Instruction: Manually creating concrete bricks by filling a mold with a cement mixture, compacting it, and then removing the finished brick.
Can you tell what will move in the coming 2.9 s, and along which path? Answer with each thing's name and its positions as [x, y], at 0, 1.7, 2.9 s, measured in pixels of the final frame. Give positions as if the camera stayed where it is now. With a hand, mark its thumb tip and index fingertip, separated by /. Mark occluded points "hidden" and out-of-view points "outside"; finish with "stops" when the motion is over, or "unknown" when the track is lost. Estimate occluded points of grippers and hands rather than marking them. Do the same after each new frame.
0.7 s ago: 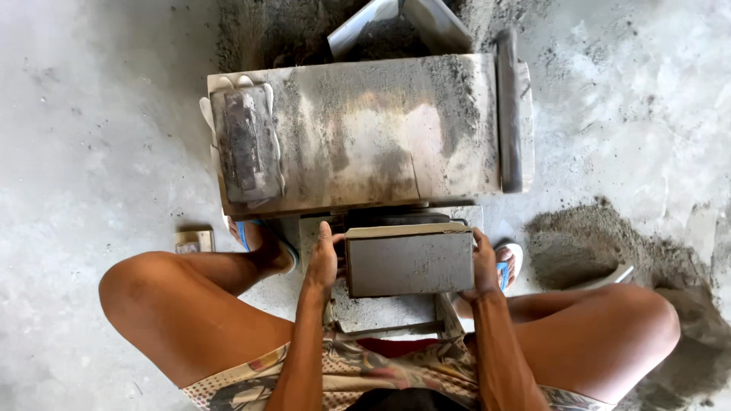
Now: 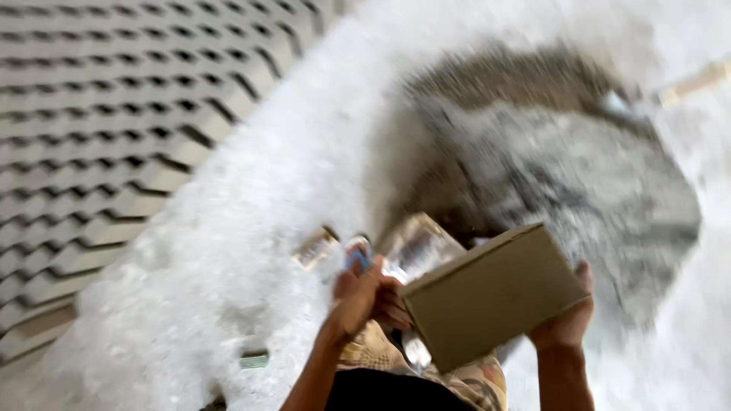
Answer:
fresh gray concrete brick with backing board: [493, 296] outside [77, 313]
left hand: [382, 257]/[406, 293] outside [51, 322]/[81, 328]
right hand: [579, 262]/[564, 287] outside [72, 302]/[82, 296]

